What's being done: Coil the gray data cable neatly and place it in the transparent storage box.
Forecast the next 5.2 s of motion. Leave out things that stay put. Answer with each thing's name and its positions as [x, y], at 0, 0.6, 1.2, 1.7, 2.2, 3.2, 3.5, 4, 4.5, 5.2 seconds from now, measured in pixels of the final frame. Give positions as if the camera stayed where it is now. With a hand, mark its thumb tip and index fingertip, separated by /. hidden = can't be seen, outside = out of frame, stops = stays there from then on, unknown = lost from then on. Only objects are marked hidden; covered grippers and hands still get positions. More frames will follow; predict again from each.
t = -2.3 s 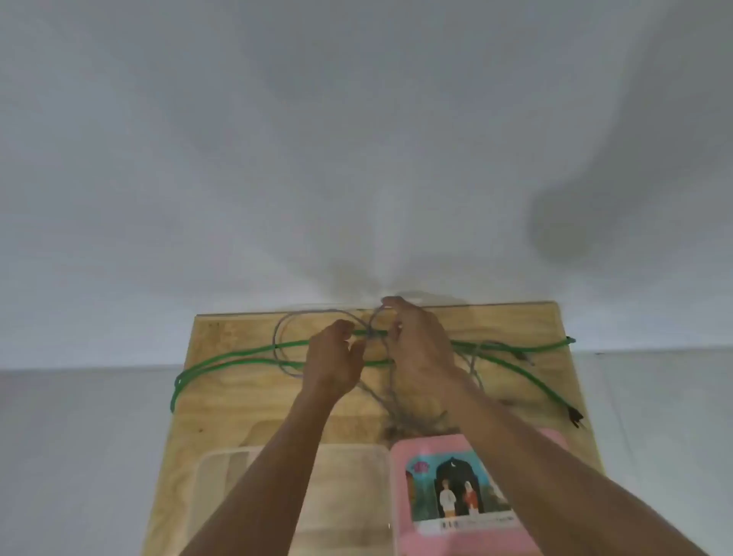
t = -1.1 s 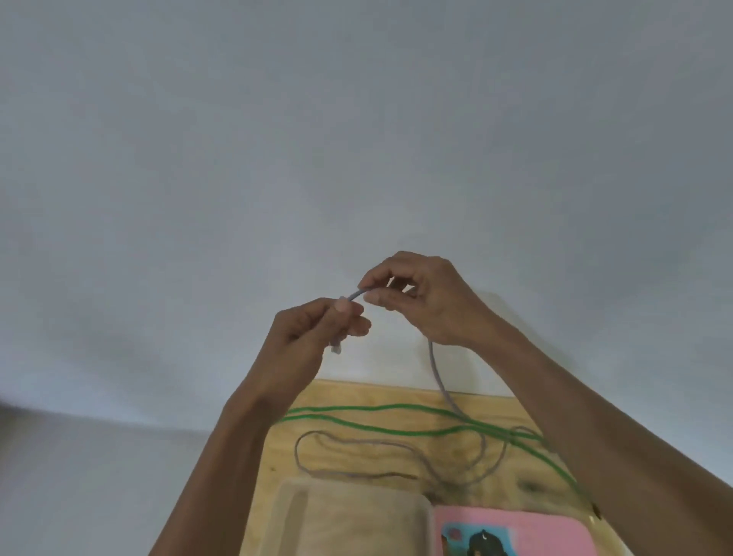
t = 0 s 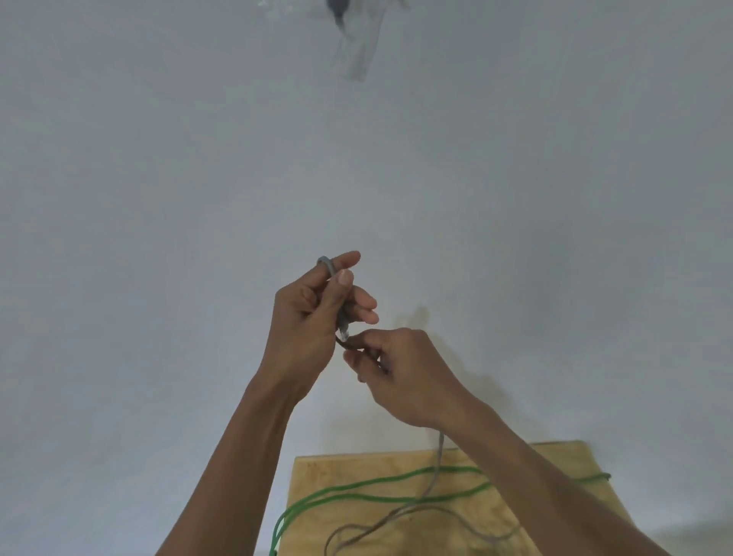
gray data cable: [435, 476] [465, 426] [359, 289] [358, 272] [363, 333] [365, 348] [391, 359] [353, 331] [393, 359] [374, 374]
left hand: [346, 273]/[360, 263] [345, 295]/[369, 340] [361, 248]/[393, 248] [375, 281]/[392, 260] [358, 284]/[395, 335] [365, 307]/[388, 349] [371, 310]/[434, 357] [348, 288]/[388, 321] [393, 314]/[444, 344] [374, 317]/[408, 379]
right hand: [351, 348]/[339, 349] [352, 307]/[362, 301] [381, 315]/[363, 309] [379, 337]/[354, 331] [382, 296]/[385, 287] [381, 333]/[392, 351] [389, 321]/[386, 325] [359, 384]/[357, 396] [387, 322]/[387, 323] [387, 319]/[387, 311]

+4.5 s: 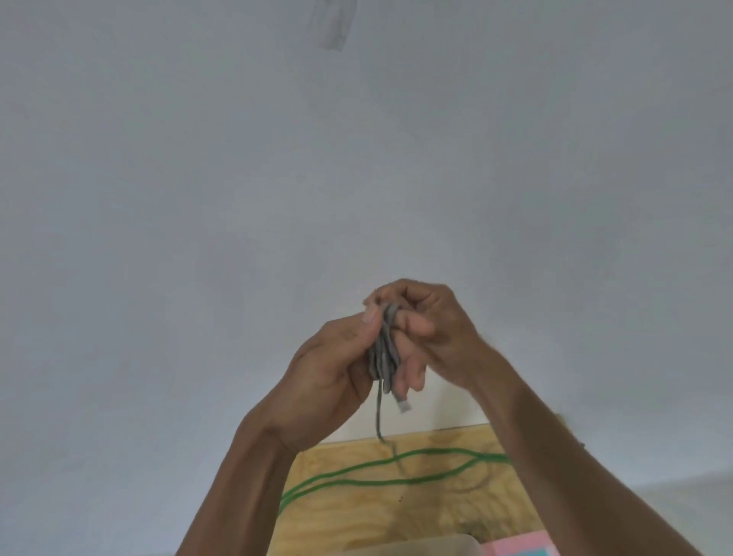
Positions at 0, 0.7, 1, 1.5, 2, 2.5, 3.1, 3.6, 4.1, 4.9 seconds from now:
gray data cable: [384, 347] [363, 363] [376, 324] [342, 317] [380, 336] [352, 305] [366, 346] [379, 334] [381, 339] [373, 351]
left hand: [382, 301]/[435, 330] [361, 304]/[398, 367] [355, 269]/[424, 311] [340, 273]/[371, 316] [354, 275]/[432, 325] [343, 253]/[394, 290] [365, 283]/[400, 372] [367, 266]/[371, 324] [350, 278]/[347, 336] [349, 285]/[342, 343]
right hand: [375, 309]/[375, 311] [375, 306]/[374, 297] [383, 332]/[387, 353] [363, 363]/[350, 354] [380, 313]/[380, 331] [355, 383]/[338, 378] [380, 303]/[375, 328] [392, 283]/[383, 306] [388, 304]/[373, 302] [382, 290]/[375, 296]

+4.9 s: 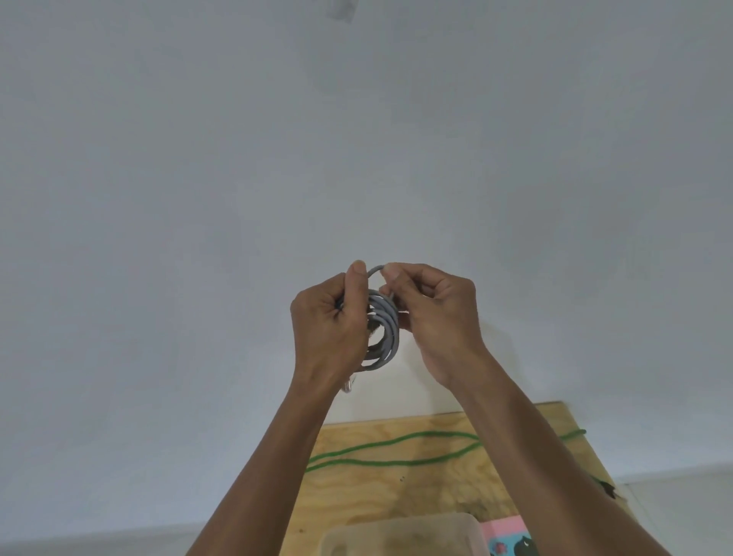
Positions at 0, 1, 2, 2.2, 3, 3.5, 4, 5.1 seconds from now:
gray data cable: [379, 329] [353, 317] [363, 322] [369, 321] [365, 320] [355, 335] [362, 332] [356, 381]
left hand: [355, 264]/[347, 321] [326, 257]/[331, 310] [323, 253]/[325, 320] [326, 254]/[329, 323] [341, 258]/[352, 299] [334, 263]/[335, 308] [336, 270]/[344, 310] [345, 313]/[342, 354]
right hand: [389, 270]/[381, 275] [350, 355]/[347, 342] [382, 329]/[365, 315] [379, 320]/[359, 313] [354, 333]/[354, 314] [359, 293]/[340, 342] [369, 308]/[345, 312] [363, 365]/[356, 351]

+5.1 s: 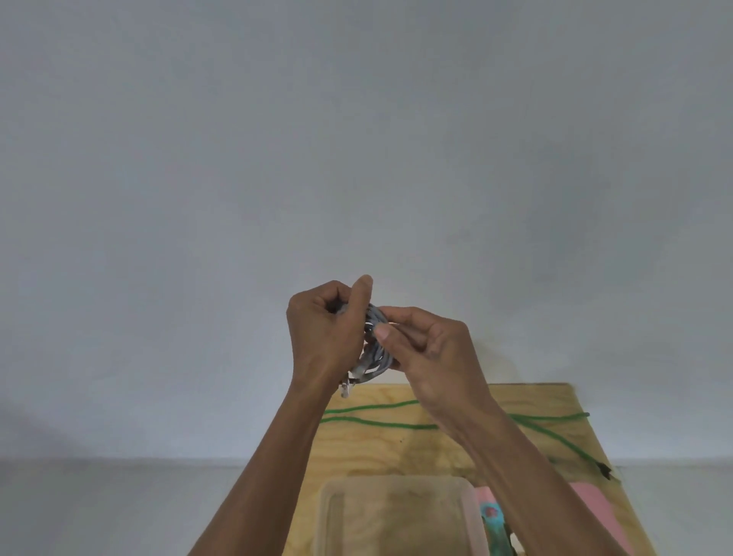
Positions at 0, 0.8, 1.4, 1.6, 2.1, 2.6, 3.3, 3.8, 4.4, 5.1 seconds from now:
gray data cable: [370, 344] [533, 461] [505, 463] [452, 449] [362, 451] [363, 509] [345, 519] [345, 531] [346, 535] [347, 525]
left hand: [364, 275]/[357, 316] [507, 373]/[497, 441] [462, 363]/[481, 439] [418, 356]/[426, 414] [326, 359]/[351, 394] [315, 478]/[310, 474] [319, 515]/[322, 500] stops
right hand: [378, 329]/[372, 314] [541, 428]/[528, 406] [507, 435]/[496, 424] [463, 430]/[453, 420] [380, 442]/[373, 414] [377, 497]/[371, 491] [358, 514]/[360, 510] [355, 514]/[370, 501] [338, 550]/[357, 521] [349, 506]/[368, 498]

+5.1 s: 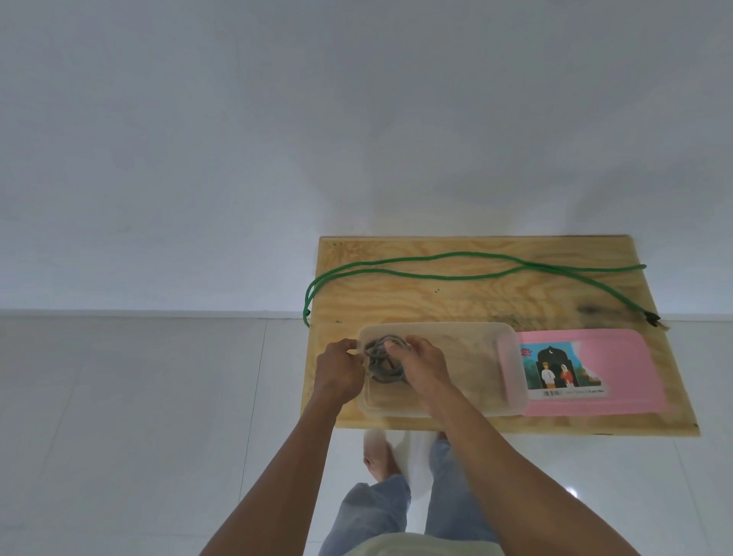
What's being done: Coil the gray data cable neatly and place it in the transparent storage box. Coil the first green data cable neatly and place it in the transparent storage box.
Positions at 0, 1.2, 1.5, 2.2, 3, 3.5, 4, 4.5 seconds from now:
green data cable: [456, 253] [456, 253] [456, 253] [435, 236] outside [540, 26] [511, 15] [526, 41]
left hand: [358, 353]/[359, 343] [347, 303]/[343, 293] [351, 274]/[352, 260] [357, 227]/[357, 233] [341, 145]/[359, 170] [466, 63]/[489, 75] outside outside
right hand: [387, 344]/[404, 338] [436, 301]/[426, 303] [433, 270]/[425, 268] [395, 223]/[394, 222] outside [494, 153]/[572, 47] [652, 5]/outside [557, 36]/[550, 75]

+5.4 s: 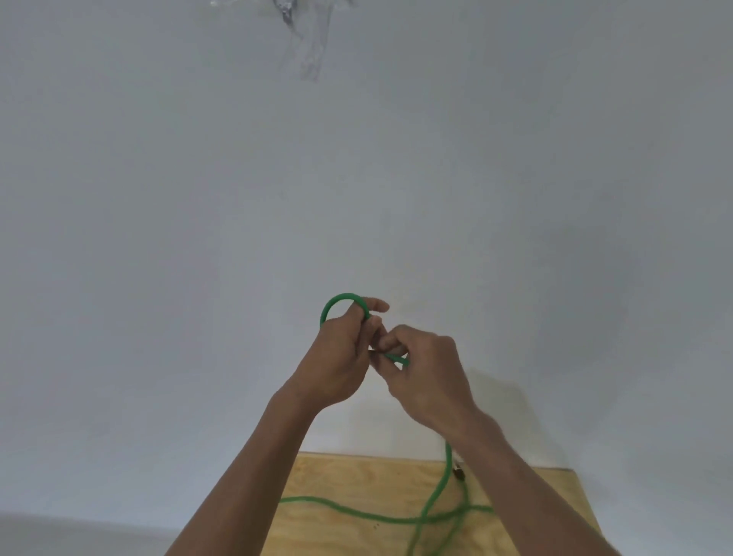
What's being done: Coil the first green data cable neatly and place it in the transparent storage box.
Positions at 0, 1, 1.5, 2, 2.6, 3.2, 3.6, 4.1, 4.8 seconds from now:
green data cable: [366, 327] [412, 331] [376, 300] [393, 345] [418, 367] [367, 296] [379, 350] [401, 364] [361, 330]
left hand: [369, 320]/[386, 326] [420, 287]/[472, 329] [388, 279]/[405, 297] [398, 282]/[434, 356] [443, 323]/[463, 384] [372, 261]/[398, 269] [388, 294]/[408, 364] [420, 306]/[442, 365] [384, 292]/[399, 332]
right hand: [368, 353]/[373, 350] [408, 366]/[412, 391] [390, 366]/[384, 352] [398, 319]/[406, 297] [431, 302]/[422, 319] [374, 362]/[372, 354] [378, 348]/[393, 328] [413, 305]/[402, 308] [379, 369]/[371, 358]

